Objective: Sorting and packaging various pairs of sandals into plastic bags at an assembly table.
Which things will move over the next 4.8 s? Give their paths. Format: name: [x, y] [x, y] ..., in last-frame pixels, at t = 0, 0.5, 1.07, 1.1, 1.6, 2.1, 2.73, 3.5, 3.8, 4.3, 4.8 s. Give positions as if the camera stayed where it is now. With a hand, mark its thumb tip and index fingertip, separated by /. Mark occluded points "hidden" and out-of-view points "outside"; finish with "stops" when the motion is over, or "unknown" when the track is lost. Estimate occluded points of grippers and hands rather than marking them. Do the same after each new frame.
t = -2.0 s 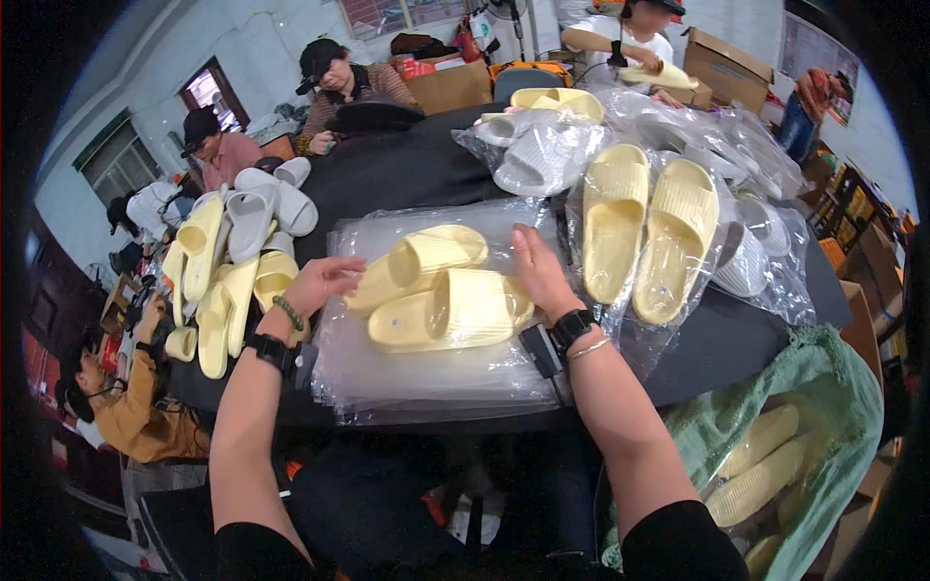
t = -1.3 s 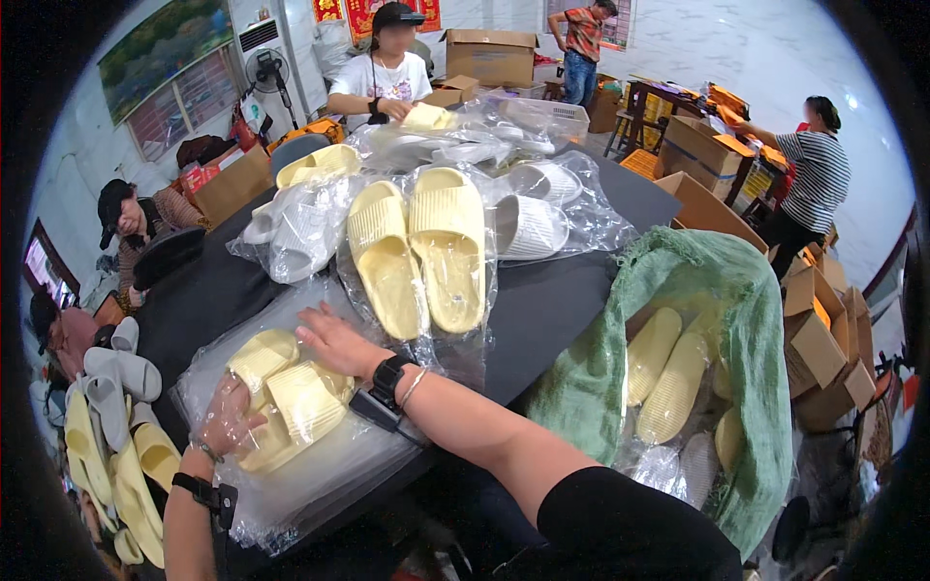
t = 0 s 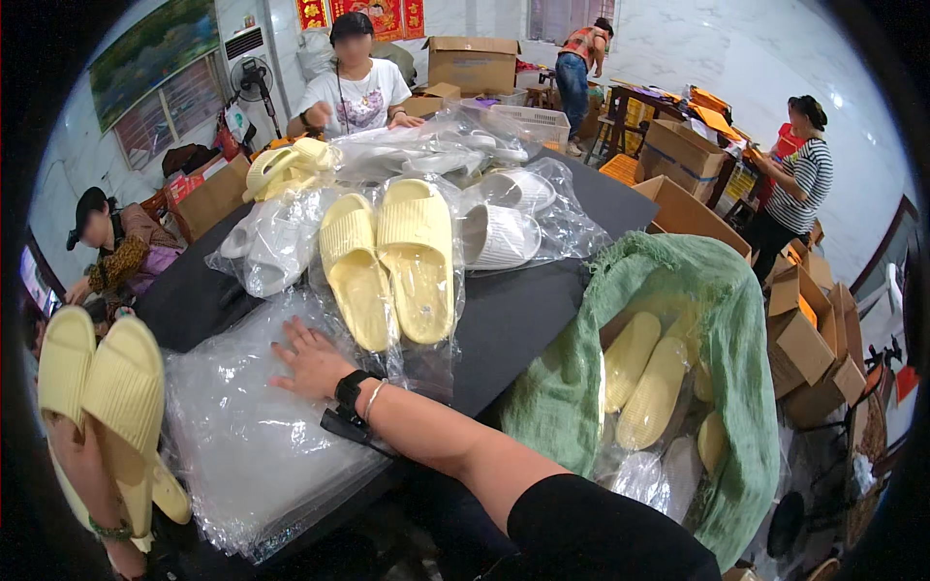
pair of yellow sandals: [105, 399] [101, 358] [235, 454] [234, 455] [293, 444] [278, 469] [270, 472] [272, 470] [283, 453] stops
left hand: [85, 414]/[79, 410] [90, 409]/[87, 418] [219, 457]/[208, 468] [216, 459]/[205, 469] [282, 443]/[277, 439] [270, 462]/[267, 440] [265, 468]/[254, 472] [269, 462]/[263, 455] [277, 450]/[267, 452] [278, 445]/[271, 450] [282, 448]/[274, 455]
right hand: [277, 381]/[280, 342] [274, 373]/[276, 336] [286, 351]/[286, 325] [287, 354]/[285, 327] [284, 342]/[281, 328] [295, 355]/[283, 331] [359, 417]/[335, 364] [339, 385]/[340, 351] [373, 368]/[347, 331] [361, 366]/[339, 333] [380, 385]/[340, 360]

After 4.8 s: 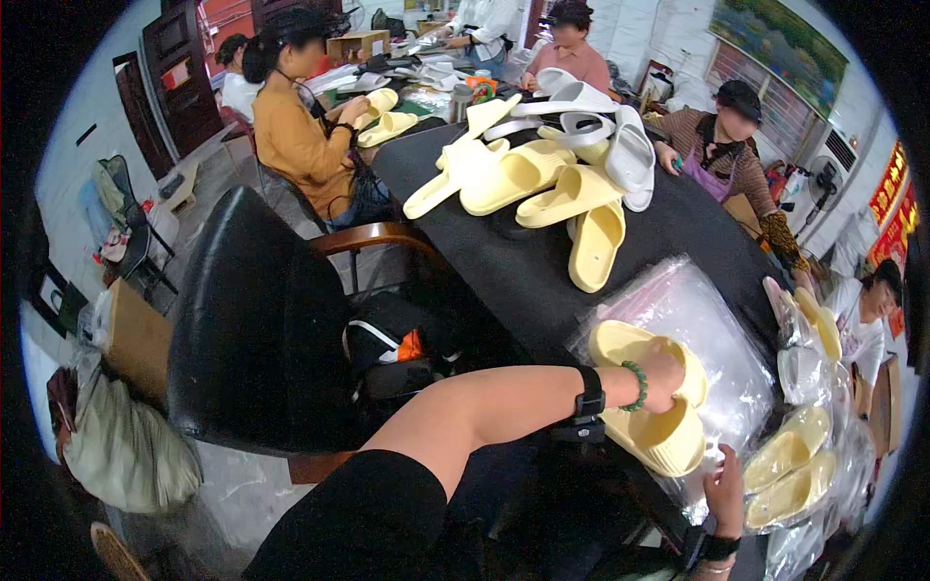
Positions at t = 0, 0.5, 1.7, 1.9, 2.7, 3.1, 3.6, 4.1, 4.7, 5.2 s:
pair of yellow sandals: [654, 398] [653, 399] [647, 401] [645, 400] [667, 368] [659, 369] [652, 365] [668, 372] [654, 366] [657, 360]
left hand: [670, 403]/[657, 391] [667, 404]/[656, 390] [665, 406]/[656, 389] [661, 410]/[654, 384] [672, 374]/[666, 360] [660, 370]/[655, 345] [651, 366]/[642, 353] [645, 357]/[637, 325] [589, 418]/[611, 354] [598, 423]/[632, 357]
right hand: [712, 478]/[731, 443] [708, 438]/[729, 414] [691, 475]/[715, 455] [691, 472]/[716, 454] [697, 457]/[721, 442] [690, 456]/[715, 446] stops

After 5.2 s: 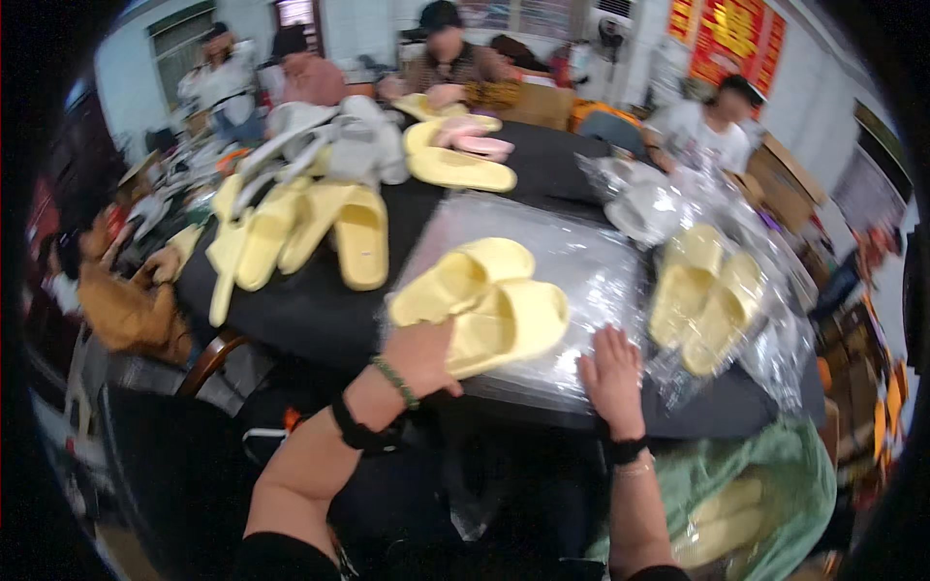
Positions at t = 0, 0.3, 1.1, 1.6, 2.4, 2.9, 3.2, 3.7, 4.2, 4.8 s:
pair of yellow sandals: [481, 304] [492, 304] [494, 302] [495, 303] [519, 298] [307, 54] [330, 127] stops
left hand: [460, 395]/[453, 318] [465, 395]/[463, 314] [463, 388]/[456, 315] [463, 382]/[458, 316] [474, 313]/[470, 319] [266, 91]/[281, 95] [300, 155]/[314, 163] [313, 167]/[335, 182] [522, 333]/[518, 296] [526, 370]/[524, 326]

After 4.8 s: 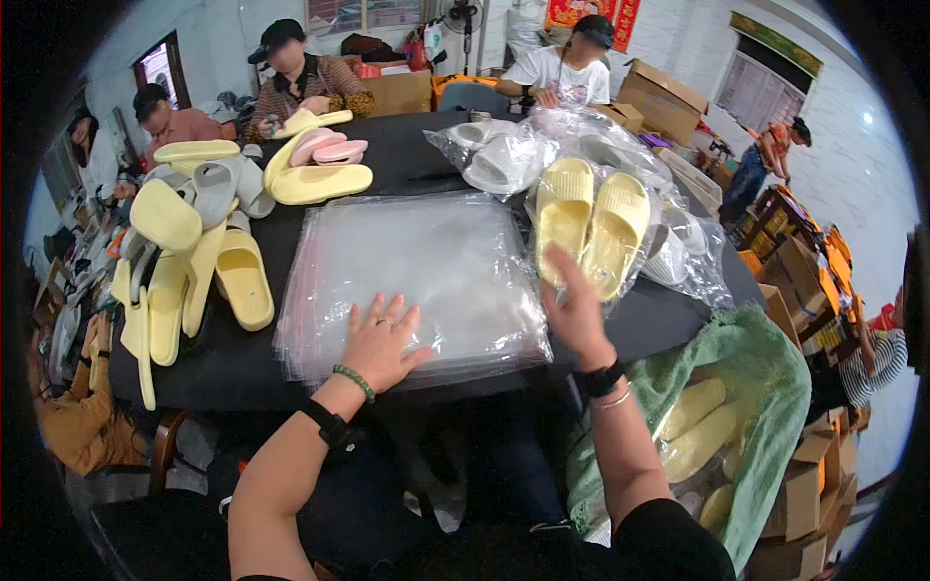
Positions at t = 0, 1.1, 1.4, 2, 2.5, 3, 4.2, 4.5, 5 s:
pair of yellow sandals: [591, 228] [602, 213] [503, 178] [415, 274] [415, 274] [430, 273] [420, 281] stops
clear plastic bag: [591, 243] [599, 219] [480, 176] [407, 276] [407, 276] [416, 276] [407, 278] stops
left hand: [428, 351]/[413, 310] [431, 349]/[414, 305] [430, 350]/[418, 308] [432, 350]/[417, 326] [432, 352]/[407, 338] [396, 349]/[381, 326] [290, 201]/[294, 194] [317, 253]/[324, 243] [308, 204]/[341, 204]
right hand: [542, 286]/[551, 252] [660, 219]/[641, 216] [488, 236]/[459, 234] [503, 254]/[501, 250] [500, 283]/[508, 256] [516, 286]/[512, 265] [477, 250]/[490, 227] unknown

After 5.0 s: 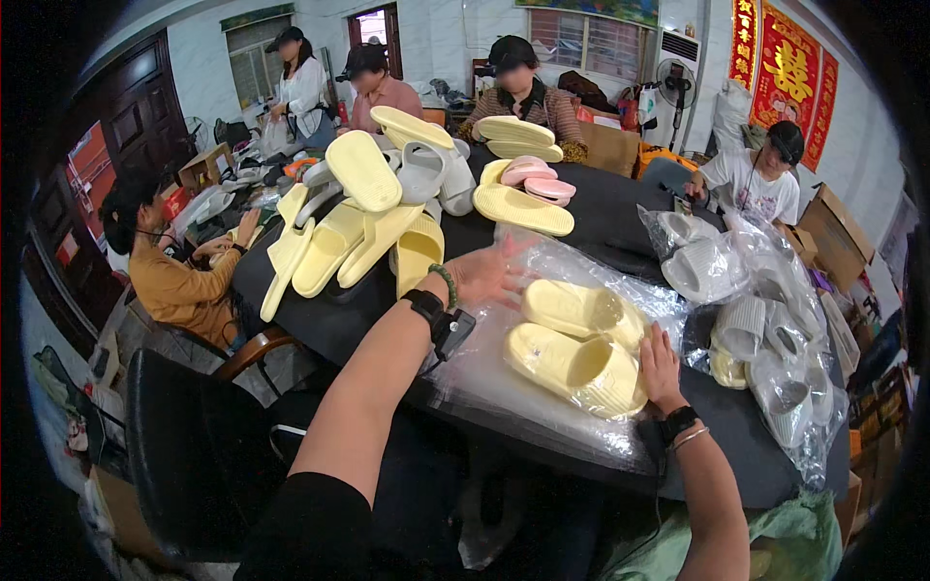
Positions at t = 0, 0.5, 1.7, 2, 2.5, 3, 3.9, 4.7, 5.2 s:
pair of yellow sandals: [581, 346] [581, 346] [581, 346] [581, 346] [581, 346] [588, 349] [480, 300] [552, 335] [538, 347]
clear plastic bag: [564, 336] [568, 339] [563, 335] [559, 334] [562, 340] [567, 342] [561, 344] [565, 344] [576, 351]
left hand: [507, 230]/[533, 241] [512, 282]/[517, 274] [510, 260]/[511, 253] [509, 260]/[504, 262] [529, 320]/[524, 311] [552, 345]/[580, 307] [465, 291]/[465, 287] [549, 325]/[537, 321] [536, 346]/[527, 345]

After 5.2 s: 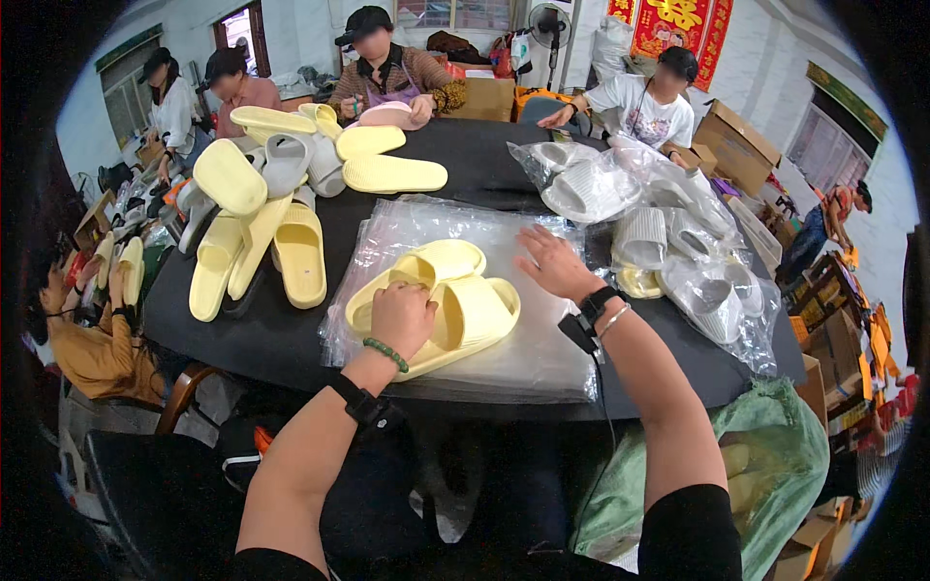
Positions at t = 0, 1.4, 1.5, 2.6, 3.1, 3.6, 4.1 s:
pair of yellow sandals: [434, 305] [413, 286] [386, 279] [378, 260] [452, 289] [438, 309] [402, 291]
left hand: [433, 305]/[424, 306] [418, 273]/[401, 273] [390, 264]/[375, 267] [380, 241]/[365, 241] [451, 274]/[422, 273] [446, 294]/[426, 292] [404, 275]/[385, 277]

